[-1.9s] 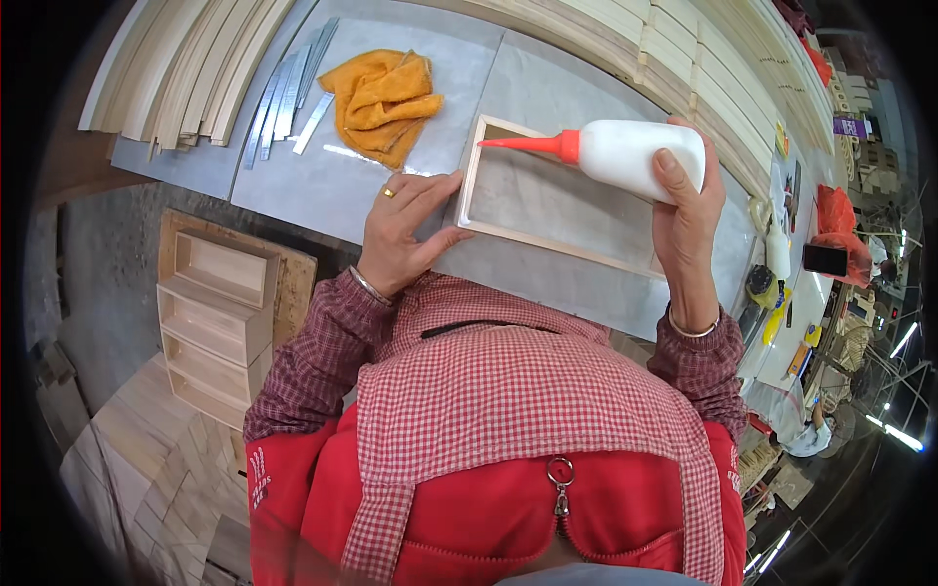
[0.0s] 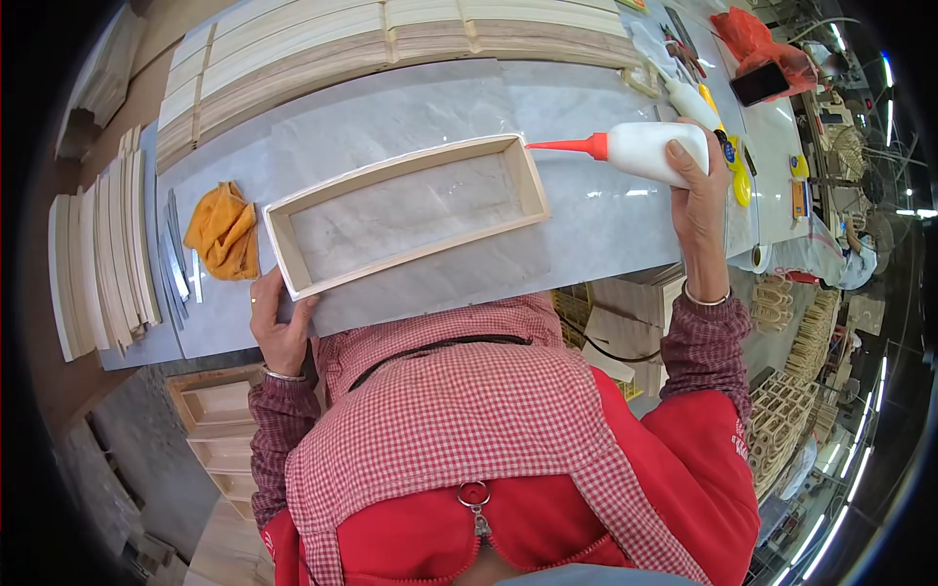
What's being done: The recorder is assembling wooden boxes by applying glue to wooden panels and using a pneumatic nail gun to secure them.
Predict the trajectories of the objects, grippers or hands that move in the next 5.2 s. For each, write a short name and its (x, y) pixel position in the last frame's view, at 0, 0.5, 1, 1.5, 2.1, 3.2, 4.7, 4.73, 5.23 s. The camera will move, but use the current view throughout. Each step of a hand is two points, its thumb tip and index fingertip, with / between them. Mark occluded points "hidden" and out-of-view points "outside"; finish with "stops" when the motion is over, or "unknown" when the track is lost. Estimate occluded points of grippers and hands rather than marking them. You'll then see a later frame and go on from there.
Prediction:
white glue bottle with red nozzle: hidden (662, 208) (569, 222) (380, 248) (542, 229) (689, 173) (677, 151) stops
flat light wooden panel: hidden hidden hidden hidden hidden hidden (682, 308) (678, 301) (713, 305)

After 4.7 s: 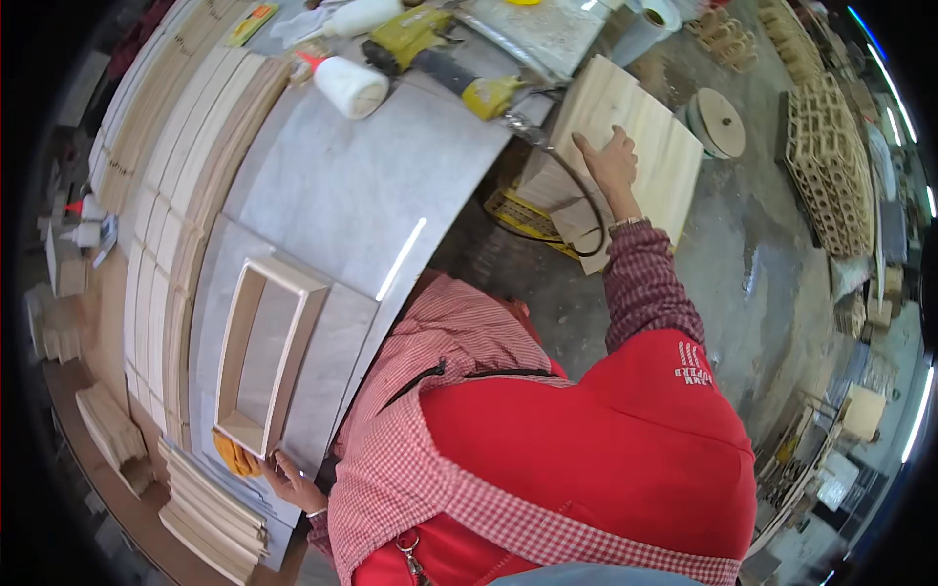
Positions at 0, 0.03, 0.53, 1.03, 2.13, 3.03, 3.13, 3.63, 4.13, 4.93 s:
flat light wooden panel: (623, 146) (612, 144) (646, 115) (321, 254) (250, 325) (267, 333) (267, 333) (268, 334) (270, 341) (263, 330)
left hand: (279, 453)/(262, 445) (280, 454)/(264, 446) (270, 468)/(255, 457) (325, 405)/(280, 376) (283, 369)/(234, 308) (298, 366)/(263, 307) (298, 367)/(264, 308) (302, 365)/(263, 308) (302, 368)/(264, 312) (295, 364)/(258, 306)
right hand: (593, 143)/(623, 137) (582, 139)/(614, 132) (657, 127)/(657, 118) (452, 260)/(425, 211) (347, 281)/(332, 275) (341, 291)/(321, 282) (340, 292)/(320, 282) (342, 291)/(321, 284) (339, 295)/(321, 288) (332, 285)/(308, 278)

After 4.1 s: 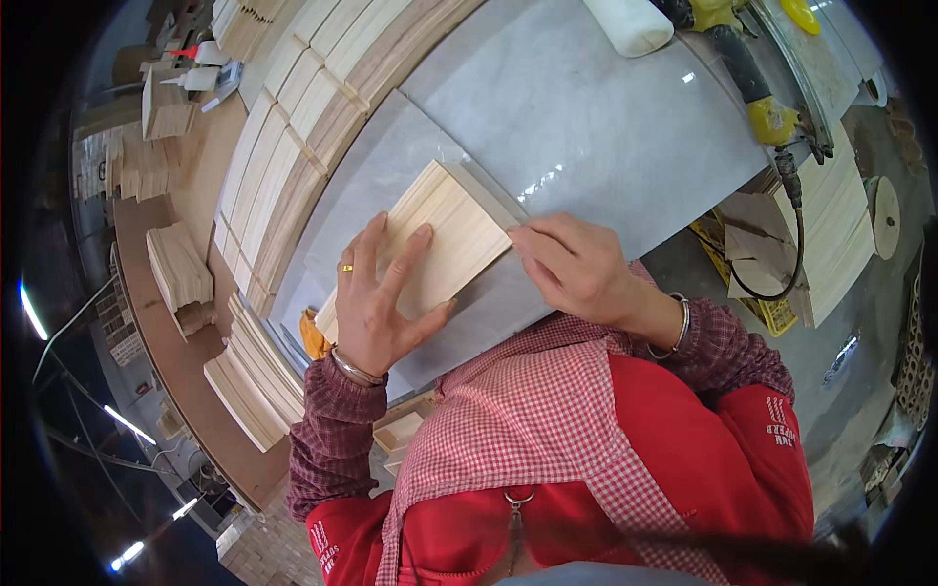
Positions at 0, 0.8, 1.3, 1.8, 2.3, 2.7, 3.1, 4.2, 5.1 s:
flat light wooden panel: (416, 253) (411, 234) (408, 238) (408, 252) (429, 241) (433, 205) (431, 199) (420, 216) (420, 216)
yellow pneumatic nail gun: (737, 59) (737, 59) (737, 59) (737, 59) (737, 59) (737, 59) (737, 59) (749, 28) (549, 275)
left hand: (449, 299)/(428, 227) (440, 291)/(421, 218) (437, 294)/(419, 219) (438, 298)/(421, 222) (461, 266)/(436, 202) (473, 238)/(447, 182) (480, 243)/(452, 194) (449, 256)/(422, 196) (455, 246)/(428, 189)
right hand: (533, 244)/(520, 232) (527, 227)/(505, 214) (526, 234)/(504, 217) (528, 240)/(502, 221) (554, 225)/(529, 207) (563, 194)/(550, 165) (566, 194)/(557, 170) (764, 82)/(770, 48) (594, 346)/(610, 309)

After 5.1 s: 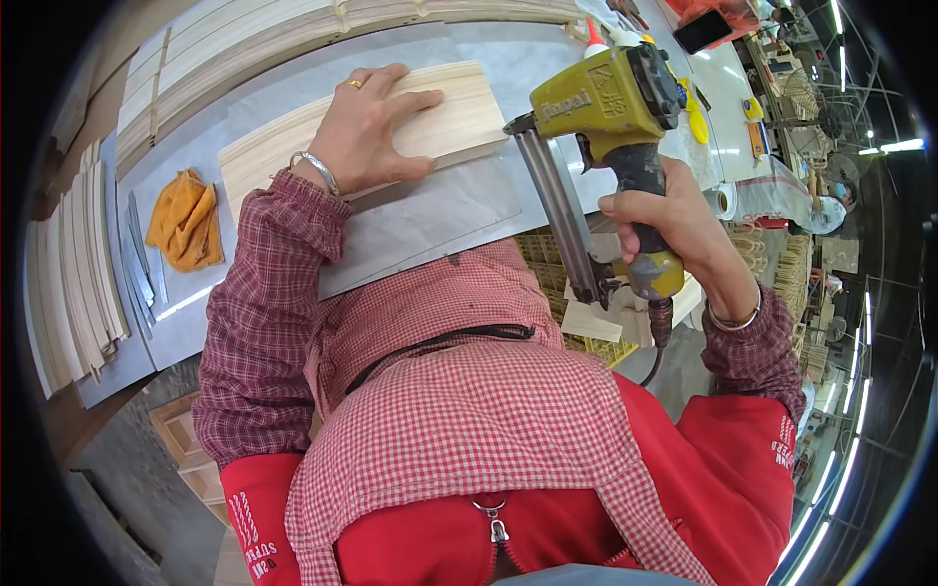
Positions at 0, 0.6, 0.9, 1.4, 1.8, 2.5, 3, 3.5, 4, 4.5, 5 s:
yellow pneumatic nail gun: (613, 139) (609, 136) (602, 138) (609, 131) (603, 130) (600, 130) (565, 141) (590, 133) (597, 134) (602, 130) (545, 138)
left hand: (420, 158)/(436, 97) (420, 155)/(437, 96) (422, 162)/(434, 93) (282, 223)/(269, 135) (285, 217)/(273, 131) (343, 184)/(339, 106) (370, 176)/(373, 92) (391, 162)/(394, 81) (306, 211)/(295, 153) (292, 137)/(282, 96) (312, 100)/(309, 76)
right hand: (612, 206)/(610, 195) (614, 208)/(604, 192) (611, 210)/(604, 193) (619, 205)/(614, 185) (614, 207)/(604, 182) (611, 213)/(601, 189) (586, 242)/(569, 210) (610, 231)/(588, 202) (615, 224)/(596, 189) (616, 221)/(596, 183) (582, 244)/(575, 224)

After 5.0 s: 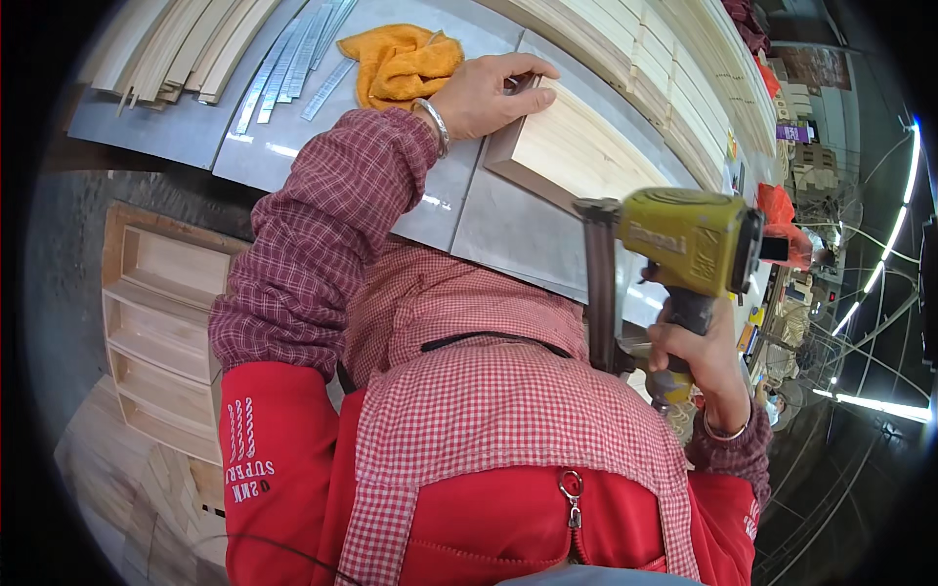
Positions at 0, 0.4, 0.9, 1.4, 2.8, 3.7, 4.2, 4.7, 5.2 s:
rectangular wooden box frame: (577, 161) (577, 161) (577, 161) (577, 161) (621, 200) (579, 199) (598, 207) (596, 228) (578, 241)
flat light wooden panel: (589, 151) (589, 151) (589, 151) (589, 151) (626, 191) (581, 194) (599, 201) (597, 221) (579, 238)
yellow pneumatic nail gun: (682, 261) (688, 261) (695, 259) (690, 258) (764, 306) (726, 296) (736, 292) stops
left hand: (545, 99)/(550, 79) (587, 121)/(592, 100) (582, 126)/(590, 104) (586, 128)/(593, 106) (639, 228)/(659, 192) (420, 75)/(428, 47) (565, 134)/(558, 107) (551, 158)/(555, 122) (518, 155)/(520, 121)
right hand: (658, 330)/(659, 316) (663, 338)/(668, 322) (664, 334)/(668, 314) (666, 338)/(669, 315) (740, 338)/(741, 333) (710, 312)/(726, 306) (699, 239)/(691, 240) (689, 247)/(692, 258) (683, 247)/(690, 257)

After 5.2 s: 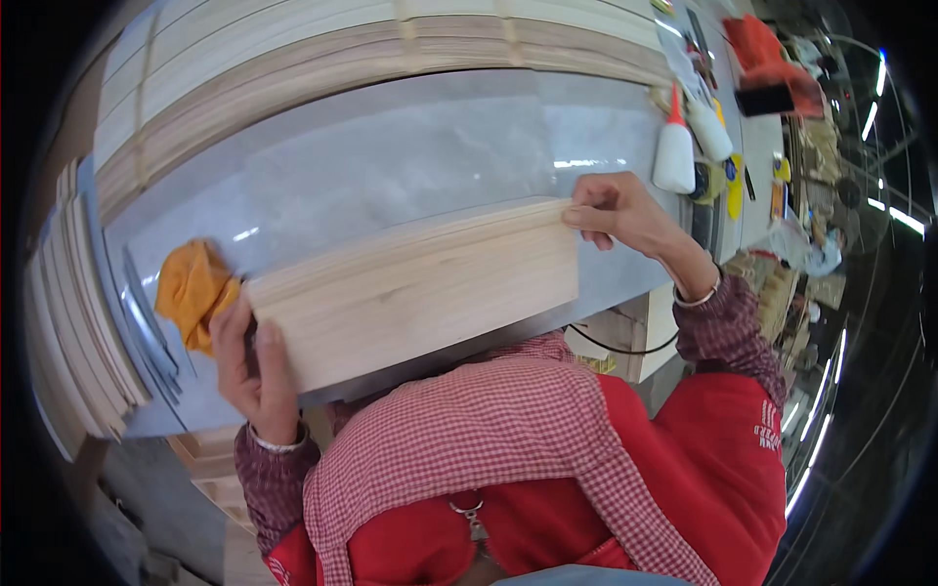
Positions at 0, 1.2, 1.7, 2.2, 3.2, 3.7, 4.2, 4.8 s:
rectangular wooden box frame: (421, 296) (425, 274) stops
flat light wooden panel: (421, 290) (420, 283) (426, 266) stops
yellow pneumatic nail gun: (706, 190) (706, 190) (706, 190) (689, 189) (661, 278) (652, 295) (685, 235) (680, 226)
left hand: (270, 329)/(252, 292) (441, 353)/(403, 247) (415, 345)/(392, 246) (397, 338)/(380, 243) (412, 332)/(398, 241) (410, 332)/(401, 241) (418, 333)/(405, 244) (433, 335)/(407, 244)
right hand: (569, 219)/(587, 226) (558, 220)/(554, 208) (685, 196)/(688, 180) (674, 216)/(698, 195) (666, 317)/(686, 301) (667, 314)/(684, 293) (672, 302)/(673, 277) (659, 290)/(657, 275)

